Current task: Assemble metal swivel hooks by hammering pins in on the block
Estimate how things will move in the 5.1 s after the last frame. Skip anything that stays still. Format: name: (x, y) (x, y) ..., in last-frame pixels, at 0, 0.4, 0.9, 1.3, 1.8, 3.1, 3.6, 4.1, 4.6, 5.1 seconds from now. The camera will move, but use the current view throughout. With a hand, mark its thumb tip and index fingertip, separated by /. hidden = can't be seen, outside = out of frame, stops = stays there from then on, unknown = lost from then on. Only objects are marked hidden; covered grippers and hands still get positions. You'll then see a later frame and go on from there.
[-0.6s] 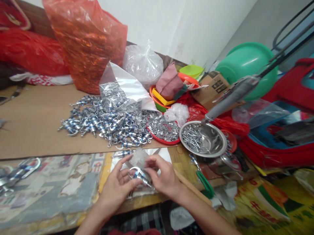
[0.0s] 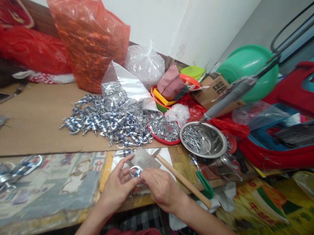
silver swivel hook with blue bands: (138, 173) (141, 174) (142, 175) (142, 176) (144, 182) (146, 177) (144, 177) (144, 177) (144, 177) (141, 174)
left hand: (143, 176)/(134, 156) (144, 175)/(134, 156) (143, 176)/(133, 156) (145, 176)/(136, 158) (143, 177)/(143, 179) (144, 173)/(147, 170) (142, 178)/(143, 163) (140, 173)/(143, 171) (141, 173)/(143, 176) (143, 175)/(136, 158)
right hand: (143, 181)/(137, 182) (169, 168)/(166, 159) (180, 182)/(171, 167) (175, 183)/(166, 170) (167, 137)/(164, 134) (147, 170)/(146, 176) (149, 175)/(148, 173) (150, 187)/(145, 179) (155, 183)/(142, 182) (147, 177)/(143, 173)

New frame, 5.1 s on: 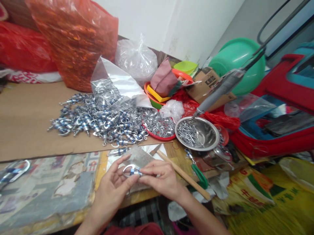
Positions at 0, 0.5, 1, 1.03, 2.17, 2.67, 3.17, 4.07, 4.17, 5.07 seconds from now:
wooden-handled hammer: (179, 170) (179, 170) (179, 170) (179, 170) (178, 168) (168, 181) (171, 168) (181, 175) stops
silver swivel hook with blue bands: (135, 171) (137, 174) (136, 170) (136, 170) (136, 172) (135, 173) (19, 197) stops
silver swivel hook with blue bands: (119, 151) (119, 151) (119, 151) (119, 151) (119, 151) (119, 151) (119, 151) (114, 147) (115, 147) (133, 166)
left hand: (138, 172)/(130, 156) (138, 173)/(130, 155) (136, 171)/(127, 153) (136, 171)/(127, 153) (137, 172)/(126, 153) (140, 173)/(127, 152) (75, 163)/(75, 154) (117, 150)/(111, 141) (118, 151)/(111, 144) (133, 168)/(134, 162)
right hand: (142, 174)/(138, 170) (160, 130)/(159, 128) (146, 162)/(140, 164) (145, 165)/(139, 167) (171, 166)/(168, 156) (165, 180)/(154, 167) (167, 155)/(163, 152) (159, 125)/(158, 125) (158, 126)/(156, 125) (136, 166)/(138, 155)

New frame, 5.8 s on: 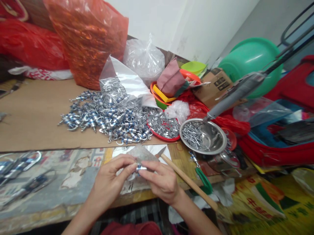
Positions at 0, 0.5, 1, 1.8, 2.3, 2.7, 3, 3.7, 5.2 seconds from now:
left hand: (136, 165)/(138, 168) (138, 169)/(140, 171) (141, 174)/(134, 154) (138, 170)/(128, 153) (139, 170)/(129, 153) (138, 171)/(129, 153) (139, 171)/(129, 153) (139, 170)/(129, 152) (138, 168)/(138, 158)
right hand: (148, 176)/(138, 175) (150, 181)/(139, 179) (146, 171)/(143, 169) (160, 140)/(158, 139) (148, 163)/(141, 162) (142, 168)/(133, 168) (148, 172)/(137, 172) (175, 175)/(168, 161) (150, 148)/(146, 150)

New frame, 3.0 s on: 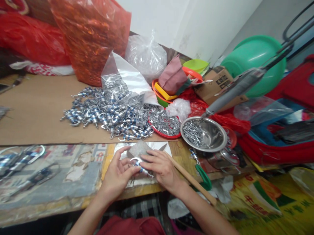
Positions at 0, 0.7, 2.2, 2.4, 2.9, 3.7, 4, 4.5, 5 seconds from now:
left hand: (141, 165)/(131, 148) (141, 165)/(131, 148) (140, 163)/(140, 154) (140, 162)/(141, 152) (140, 162)/(143, 164) (143, 164)/(134, 147) (142, 163)/(132, 146) (141, 163)/(127, 143) (140, 164)/(129, 145)
right hand: (150, 167)/(139, 166) (176, 170)/(170, 156) (152, 144)/(147, 145) (146, 159)/(139, 158) (153, 171)/(144, 169) (170, 133)/(166, 131) (167, 131)/(163, 128) (162, 133)/(159, 133) (151, 164)/(146, 166)

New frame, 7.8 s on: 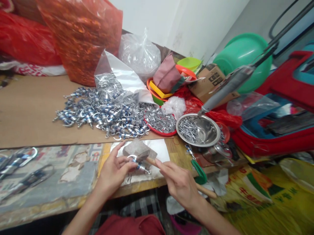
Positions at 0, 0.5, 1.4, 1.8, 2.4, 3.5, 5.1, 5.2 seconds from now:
wooden-handled hammer: (171, 172) (174, 161) (174, 161) (174, 161) (174, 161) (174, 161) (175, 158) (169, 164)
silver swivel hook with blue bands: (139, 165) (138, 161) (136, 158) (137, 161) (139, 160) (137, 163) stops
left hand: (137, 161)/(125, 142) (135, 159)/(136, 160) (136, 162)/(139, 155) (135, 160)/(137, 162) (135, 162)/(139, 163) (138, 163)/(129, 146) stops
right hand: (167, 172)/(156, 160) (168, 133)/(162, 130) (139, 158)/(142, 150) (147, 168)/(138, 167) (148, 168)/(140, 165) (159, 131)/(157, 131) (174, 162)/(171, 149) (172, 168)/(163, 155)

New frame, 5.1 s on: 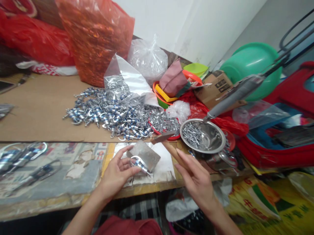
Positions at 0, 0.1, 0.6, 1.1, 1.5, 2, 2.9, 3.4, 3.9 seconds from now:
wooden-handled hammer: (182, 163) (176, 168) (175, 171) (175, 165) (177, 164) stops
silver swivel hook with blue bands: (140, 165) (140, 165) (134, 165) hidden hidden hidden (30, 166) stops
silver swivel hook with blue bands: hidden hidden hidden hidden (121, 130) (121, 132) (140, 159) (142, 163) (142, 166)
left hand: (142, 166)/(133, 147) (142, 167)/(133, 147) (129, 163)/(119, 143) (96, 137)/(98, 132) (124, 131)/(126, 132) (120, 133)/(120, 134) (139, 159)/(143, 158) (139, 163)/(141, 164) (137, 167)/(141, 168)
right hand: (178, 167)/(175, 153) (176, 173)/(167, 158) (175, 172)/(172, 159) (171, 162)/(169, 157) (165, 125)/(164, 120) (166, 125)/(164, 125) (146, 157)/(141, 159) (154, 172)/(144, 169) (153, 177)/(145, 173)

